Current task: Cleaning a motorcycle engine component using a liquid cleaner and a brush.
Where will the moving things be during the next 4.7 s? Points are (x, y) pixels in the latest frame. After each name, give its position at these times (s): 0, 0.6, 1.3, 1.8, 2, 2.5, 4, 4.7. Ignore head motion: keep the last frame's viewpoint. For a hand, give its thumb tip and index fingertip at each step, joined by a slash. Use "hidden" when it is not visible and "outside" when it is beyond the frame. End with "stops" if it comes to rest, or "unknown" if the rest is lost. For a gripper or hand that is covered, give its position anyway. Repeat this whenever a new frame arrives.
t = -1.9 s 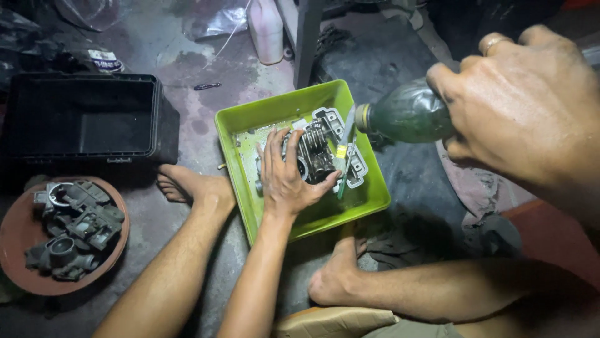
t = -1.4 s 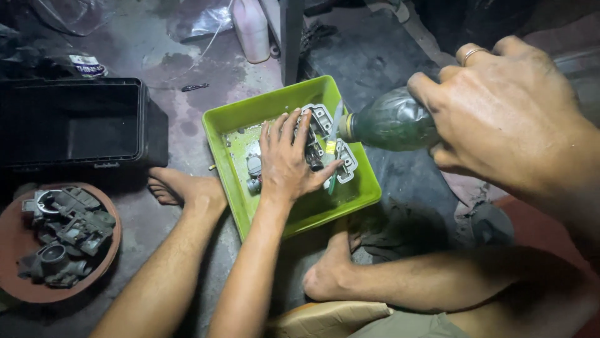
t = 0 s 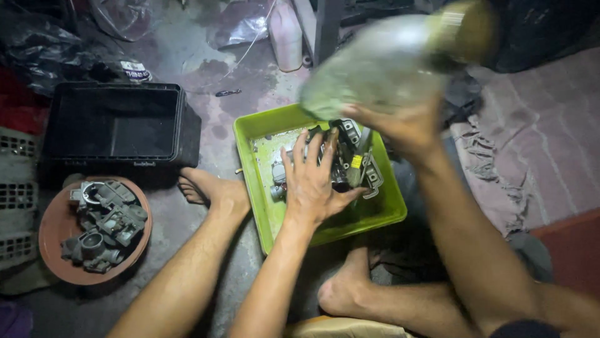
plastic bottle with yellow cap: (389, 66) (257, 92) (428, 62) (428, 70) stops
gray-handled brush: (359, 154) (359, 154) (359, 154) (359, 154) (364, 134) (363, 131) (361, 166) (344, 133)
left hand: (364, 193)/(336, 132) (351, 199)/(327, 171) (366, 184)/(334, 130) (363, 194)/(322, 132) (355, 195)/(304, 137) (352, 195)/(303, 136) (331, 212)/(322, 136) (356, 190)/(293, 153)
right hand: (342, 123)/(372, 65) (261, 125)/(274, 54) (404, 72)/(457, 44) (385, 123)/(406, 115) (352, 146)/(372, 151) (353, 144)/(365, 135) (352, 157)/(340, 150) (355, 177)/(359, 160)

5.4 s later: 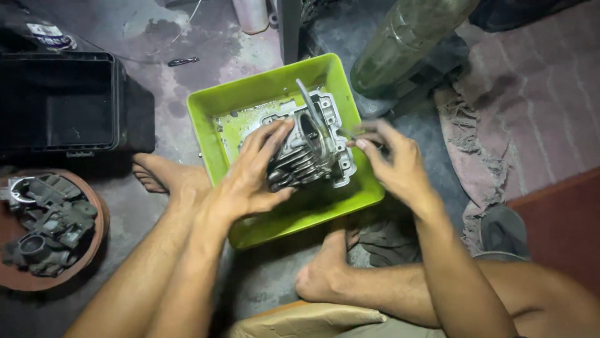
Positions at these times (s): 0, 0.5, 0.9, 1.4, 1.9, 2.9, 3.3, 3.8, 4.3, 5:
finned metal cylinder head: (298, 152) (296, 148) (290, 147) (288, 146) (291, 148) (310, 149) (318, 151) (306, 151) stops
thin green-handled screwdriver: (361, 141) (345, 144) (329, 139) (329, 137) (330, 136) (379, 142) (387, 140) (371, 147) (373, 144) (371, 148)
left hand: (295, 193)/(289, 122) (307, 193)/(291, 129) (304, 189)/(293, 124) (302, 188)/(291, 123) (303, 187)/(293, 124) (326, 181)/(319, 126) (334, 182)/(323, 125) (317, 185)/(297, 128) stops
right hand: (359, 144)/(359, 123) (334, 150)/(331, 146) (319, 147)/(318, 144) (323, 145)/(322, 142) (326, 143)/(327, 143) (340, 157)/(337, 153) (347, 152)/(351, 152) (333, 157)/(335, 154) (341, 152)/(345, 147) (332, 158)/(332, 157)

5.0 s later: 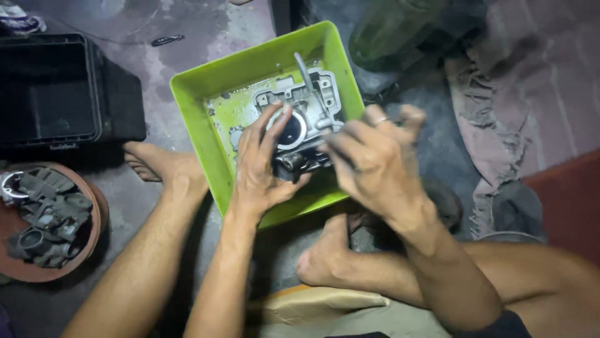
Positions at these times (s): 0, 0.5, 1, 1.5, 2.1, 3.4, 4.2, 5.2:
thin green-handled screwdriver: (366, 136) (391, 137) (375, 130) (381, 130) (379, 125) (372, 130) (369, 141) (371, 132)
right hand: (326, 146)/(326, 145) (374, 148)/(369, 138) (359, 159)/(344, 145) (368, 143)/(360, 142) (364, 135)/(377, 130) (341, 143)/(355, 138) (333, 145)/(348, 143) (337, 137)/(350, 139)

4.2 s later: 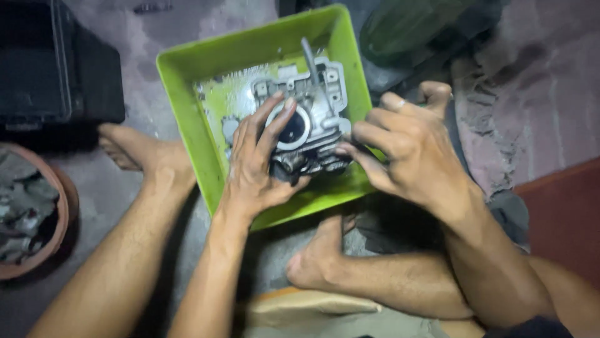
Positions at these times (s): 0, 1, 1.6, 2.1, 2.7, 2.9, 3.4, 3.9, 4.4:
thin green-handled screwdriver: (384, 139) (389, 129) (393, 127) (409, 131) (398, 151) (395, 153) (379, 154) (408, 155) (373, 155)
left hand: (311, 173)/(293, 103) (312, 174)/(292, 102) (313, 175)/(292, 102) (313, 175)/(291, 103) (316, 176)/(293, 103) (319, 176)/(295, 104) (321, 183)/(294, 102) (319, 181)/(295, 104) (317, 179)/(295, 105)
right hand: (345, 140)/(361, 139) (349, 132)/(364, 135) (343, 137)/(361, 140) (358, 137)/(383, 138) (341, 151)/(357, 152) (340, 151)/(351, 150) (336, 167)/(337, 155) (354, 161)/(360, 154) (335, 164)/(339, 158)

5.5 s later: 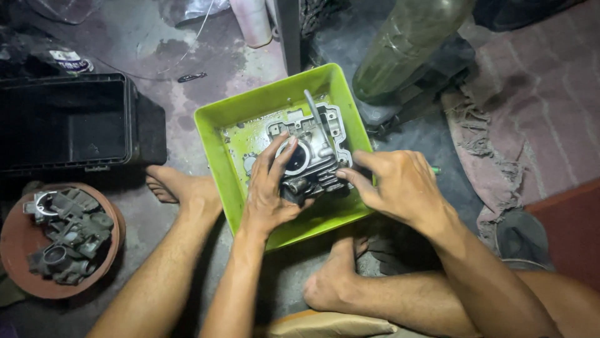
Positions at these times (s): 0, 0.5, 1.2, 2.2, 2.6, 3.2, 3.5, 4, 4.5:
thin green-handled screwdriver: (386, 173) (378, 174) (387, 170) (390, 146) (393, 138) (389, 143) (374, 150) (399, 154) (391, 156)
right hand: (344, 173)/(360, 174) (337, 181)/(343, 177) (346, 185)/(344, 173) (389, 175)/(353, 148) (383, 174)/(351, 150) (367, 167)/(348, 158) (361, 175)/(337, 161) (374, 175)/(360, 164) (368, 185)/(353, 172)

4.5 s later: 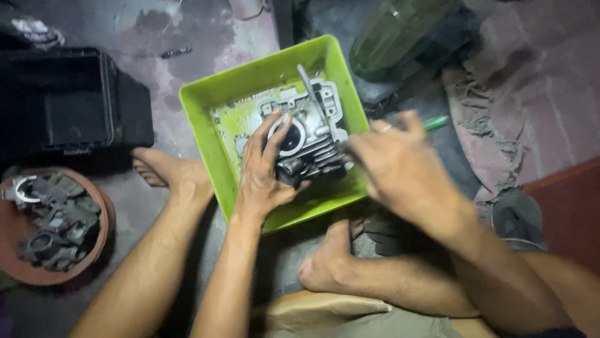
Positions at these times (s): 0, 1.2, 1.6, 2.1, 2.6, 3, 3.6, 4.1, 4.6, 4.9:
thin green-handled screwdriver: (392, 137) (399, 146) (412, 151) (397, 154) (388, 161) (409, 160) (410, 141) (410, 144) (386, 155) (398, 142)
right hand: (368, 169)/(351, 155) (364, 162)/(366, 159) (380, 170)/(366, 161) (365, 164)/(359, 162) (356, 166)/(357, 164) (374, 171)/(357, 162) (372, 157)/(366, 155) (374, 165)/(355, 157) (355, 161)/(350, 159) (369, 163)/(353, 156)

